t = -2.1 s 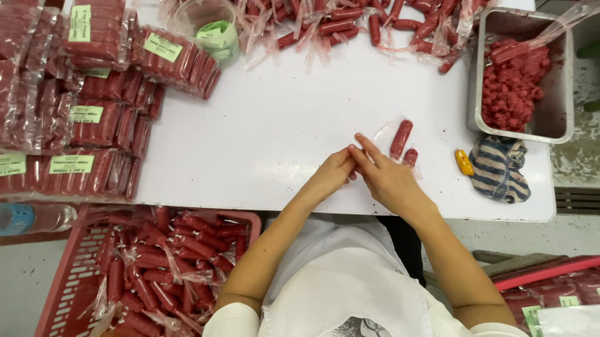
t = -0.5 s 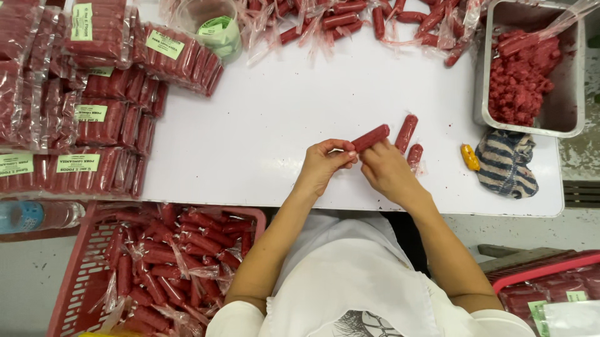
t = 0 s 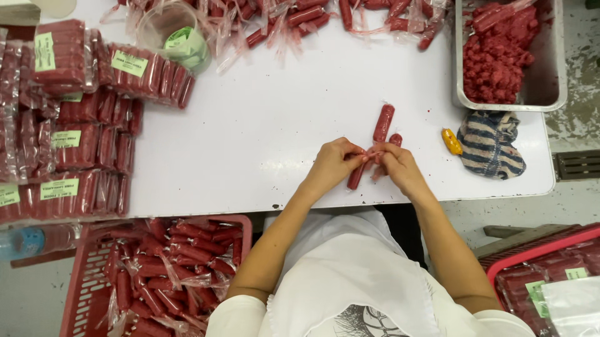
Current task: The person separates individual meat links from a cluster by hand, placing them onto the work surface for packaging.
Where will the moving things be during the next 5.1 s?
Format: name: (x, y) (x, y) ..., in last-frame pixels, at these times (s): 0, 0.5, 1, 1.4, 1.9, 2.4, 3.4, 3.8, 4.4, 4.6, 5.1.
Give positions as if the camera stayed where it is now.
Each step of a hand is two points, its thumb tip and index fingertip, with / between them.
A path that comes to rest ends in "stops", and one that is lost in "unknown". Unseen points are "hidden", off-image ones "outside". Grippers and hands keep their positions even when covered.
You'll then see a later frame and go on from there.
red sausage link in plastic casing: (357, 173) (336, 171) (345, 167) (359, 170) (337, 175) hidden hidden hidden hidden hidden hidden
red sausage link in plastic casing: (383, 124) (383, 124) (383, 124) (383, 124) (383, 124) (386, 120) (326, 166) (380, 157) (345, 153) (341, 135) (351, 159)
left hand: (363, 158)/(362, 152) (339, 154)/(336, 155) (343, 164)/(339, 162) (349, 171)/(355, 166) (339, 172)/(340, 172) (267, 204)/(260, 200) (329, 144)/(340, 144) (397, 139)/(398, 149) (357, 132)/(363, 135) (338, 141)/(341, 137) (357, 156)/(356, 148)
right hand: (381, 155)/(369, 150) (342, 162)/(340, 154) (353, 157)/(342, 155) (366, 154)/(364, 153) (354, 137)/(352, 138) (378, 153)/(383, 149) (344, 154)/(316, 136) (397, 141)/(409, 138) (459, 76)/(458, 67) (355, 139)/(343, 125) (362, 158)/(365, 162)

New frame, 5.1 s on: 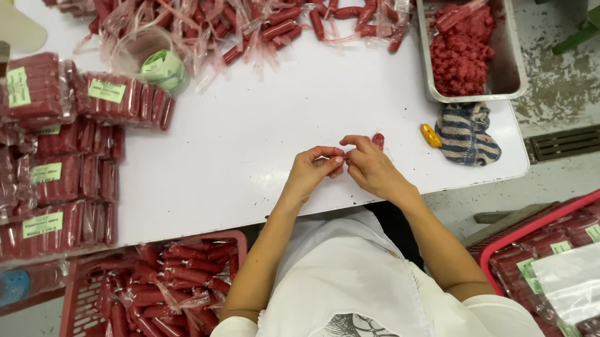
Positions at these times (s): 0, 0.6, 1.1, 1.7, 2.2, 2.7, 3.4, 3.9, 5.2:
red sausage link in plastic casing: (337, 165) (339, 178) (328, 168) (361, 171) hidden hidden hidden hidden hidden
red sausage link in plastic casing: (378, 142) (378, 142) (378, 142) (378, 142) (376, 149) (368, 197) (326, 142) (340, 163) (351, 168)
left hand: (343, 161)/(341, 154) (334, 166)/(331, 164) (324, 166)/(325, 168) (366, 166)/(366, 168) (290, 206)/(284, 193) (379, 164)/(385, 174) (317, 165)/(314, 161) (342, 157)/(340, 153) (343, 161)/(346, 160)
right hand: (348, 163)/(352, 167) (341, 167)/(337, 161) (333, 166)/(328, 160) (392, 134)/(389, 137) (370, 167)/(366, 168) (375, 147)/(381, 149) (323, 167)/(328, 169) (357, 153)/(344, 158) (351, 154)/(347, 154)

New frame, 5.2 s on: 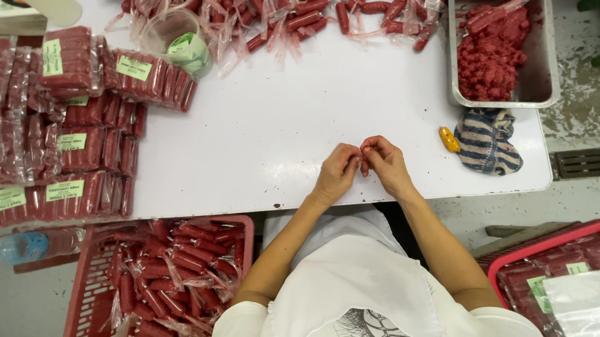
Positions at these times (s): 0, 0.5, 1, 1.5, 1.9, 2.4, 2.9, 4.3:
red sausage link in plastic casing: (365, 165) (344, 166) (342, 170) hidden hidden hidden hidden hidden
bunch of red sausage links: hidden hidden hidden hidden hidden outside (414, 40) (385, 108)
metal tray of ground meat: (502, 49) (502, 49) (502, 49) (502, 49) (496, 49) (511, 65) (510, 60) (497, 22)
left hand: (357, 156)/(360, 156) (343, 158)/(345, 157) (363, 168)/(362, 167) (236, 222)/(222, 225) (381, 81)/(392, 69) outside (442, 63)/(443, 49) (364, 63)/(362, 54)
right hand: (366, 151)/(362, 150) (348, 157)/(347, 154) (380, 135)/(378, 138) (411, 84)/(417, 78) (541, 62)/(566, 47) (564, 86)/(571, 78) (566, 71)/(572, 64) (422, 48)/(416, 33)

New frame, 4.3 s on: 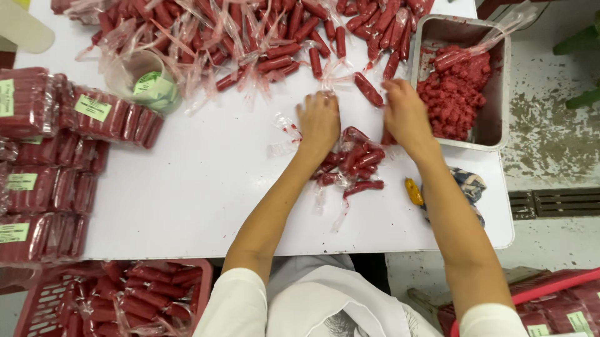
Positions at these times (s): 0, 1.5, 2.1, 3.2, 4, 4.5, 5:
bunch of red sausage links: (347, 159) (340, 149) stops
red sausage link in plastic casing: hidden (365, 177) (324, 173) (290, 195) (304, 216) (286, 224) (292, 217)
left hand: (333, 110)/(332, 101) (377, 169)/(380, 180) (314, 172)/(316, 160) (285, 202)/(291, 199) (307, 209)/(304, 204) (279, 220)/(278, 222) (282, 211)/(287, 213)
right hand: (388, 101)/(382, 86) (390, 148)/(379, 139) (325, 171)/(326, 164) (314, 196)/(309, 192) (317, 209)/(313, 193) (295, 210)/(293, 206) (299, 208)/(293, 204)

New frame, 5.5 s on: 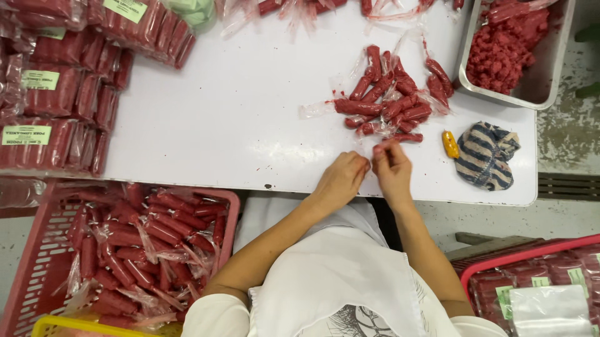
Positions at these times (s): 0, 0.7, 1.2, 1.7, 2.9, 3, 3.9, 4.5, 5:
small yellow tool: (450, 144) (450, 144) (450, 144) (450, 144) (450, 144) (450, 144) (451, 147) (453, 131) (453, 131)
red sausage link in plastic casing: hidden (402, 73) (396, 158) (326, 147) (362, 134) (354, 120) (417, 123) (390, 137) (337, 154)
left hand: (366, 168)/(365, 168) (260, 183)/(253, 174) (422, 136)/(420, 151) (336, 132)/(343, 135) (378, 114)/(382, 118) (358, 128)/(360, 128) (411, 88)/(417, 89) (389, 135)/(387, 135) (342, 146)/(340, 140)
right hand: (378, 148)/(375, 150) (413, 78)/(409, 75) (425, 117)/(428, 111) (342, 142)/(328, 120) (393, 104)/(378, 88) (372, 125)/(356, 103) (451, 156)/(453, 139) (394, 150)/(397, 122) (349, 152)/(349, 149)

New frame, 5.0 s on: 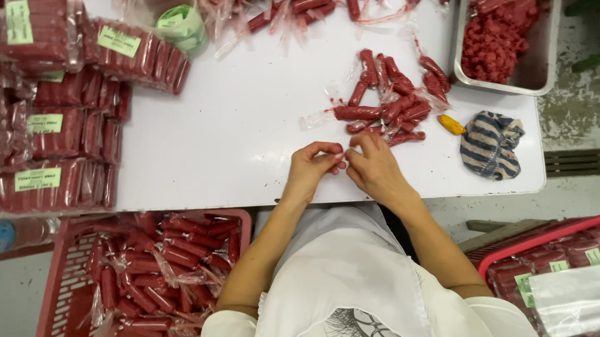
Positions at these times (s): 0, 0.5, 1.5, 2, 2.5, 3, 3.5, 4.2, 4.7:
red sausage link in plastic casing: (337, 164) (370, 158) (361, 164) (357, 176) hidden hidden hidden hidden hidden
red sausage link in plastic casing: hidden hidden hidden hidden (378, 106) (379, 166) (368, 199) (361, 165) (356, 172)
left hand: (341, 155)/(340, 150) (371, 153)/(366, 150) (369, 164)/(363, 165) (364, 165)/(367, 166) (270, 180)/(260, 163) (387, 150)/(389, 162) (370, 170)/(384, 189) (357, 162)/(359, 154) (352, 160)/(351, 158)
right hand: (350, 161)/(349, 158) (374, 157)/(371, 159) (372, 152)/(368, 154) (392, 104)/(390, 105) (374, 97)/(372, 97) (401, 148)/(396, 131) (347, 128)/(341, 135) (374, 156)/(366, 161) (363, 160)/(363, 144)

